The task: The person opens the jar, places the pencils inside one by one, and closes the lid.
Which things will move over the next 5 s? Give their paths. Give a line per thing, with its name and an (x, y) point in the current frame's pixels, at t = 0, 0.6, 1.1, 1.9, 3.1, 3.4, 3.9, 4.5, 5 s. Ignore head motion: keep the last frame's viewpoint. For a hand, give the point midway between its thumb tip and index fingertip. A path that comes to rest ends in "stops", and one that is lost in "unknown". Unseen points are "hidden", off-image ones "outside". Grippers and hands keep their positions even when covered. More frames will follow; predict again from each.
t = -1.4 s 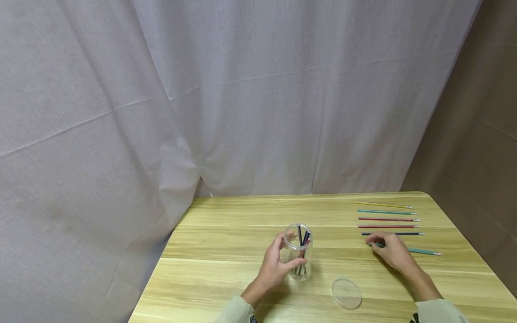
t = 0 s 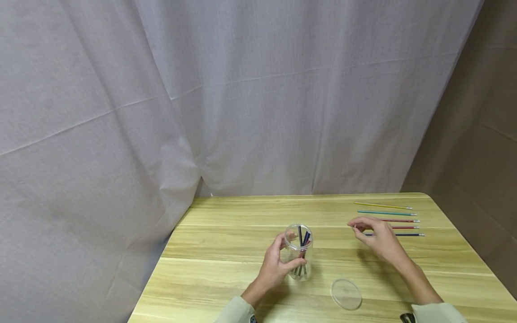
teal pencil: (380, 246) (362, 241) (353, 237) (346, 223) (312, 237) (307, 243) (303, 248) (301, 253) (301, 256)
right hand: (358, 226) (353, 218) (354, 213) (366, 201) (332, 223) (326, 230) (319, 237) stops

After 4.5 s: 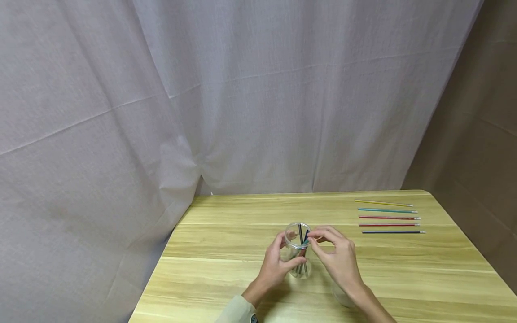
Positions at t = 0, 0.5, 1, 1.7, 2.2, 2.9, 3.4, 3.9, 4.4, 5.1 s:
dark blue pencil: (393, 232) (393, 232) (393, 232) (393, 232) (393, 232) (394, 232) (397, 232) (398, 241) (391, 245) hidden
right hand: (317, 237) (316, 237) (320, 234) (357, 210) (377, 209) (374, 227) (373, 231) (371, 234) (363, 235) (352, 228)

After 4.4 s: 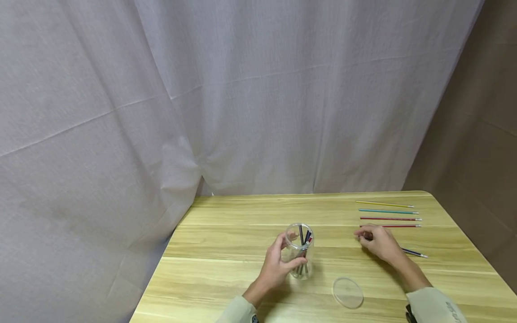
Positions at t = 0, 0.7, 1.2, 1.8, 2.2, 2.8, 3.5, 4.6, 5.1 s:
dark blue pencil: (393, 246) hidden hidden (349, 235) (346, 229) (344, 219) (319, 227) (306, 247) (304, 252)
right hand: (364, 235) (354, 229) (347, 224) (346, 216) (356, 207) (370, 198) (343, 210) (321, 236) (320, 239)

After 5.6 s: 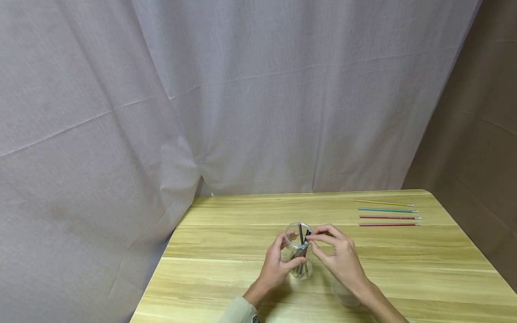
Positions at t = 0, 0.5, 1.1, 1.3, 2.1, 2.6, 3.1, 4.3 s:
red pencil: (390, 225) (390, 225) (390, 225) (390, 225) (390, 225) (390, 223) (395, 238) hidden
right hand: (318, 240) (323, 237) (354, 210) (366, 201) (372, 213) (372, 225) (370, 230) (349, 224)

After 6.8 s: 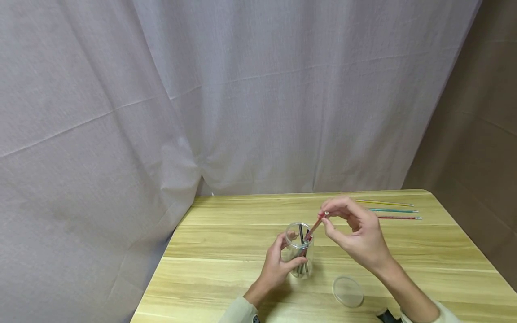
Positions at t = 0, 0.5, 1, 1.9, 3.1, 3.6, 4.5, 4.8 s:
red pencil: (314, 229) (307, 238) (302, 248) (300, 254) hidden hidden hidden hidden
right hand: (331, 216) (321, 229) (315, 239) (312, 243) (318, 237) (345, 208) (371, 212) (372, 215)

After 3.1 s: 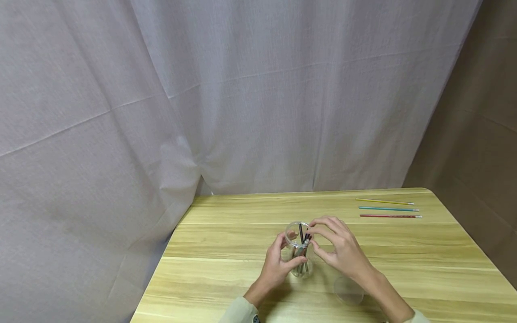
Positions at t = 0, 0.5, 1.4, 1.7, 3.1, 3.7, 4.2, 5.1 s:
red pencil: (391, 216) (391, 216) (391, 216) (390, 216) (390, 226) (359, 214) (348, 217) (345, 211)
right hand: (318, 236) (345, 207) (371, 211) (373, 214) (366, 216) (358, 206) (357, 200) (363, 197)

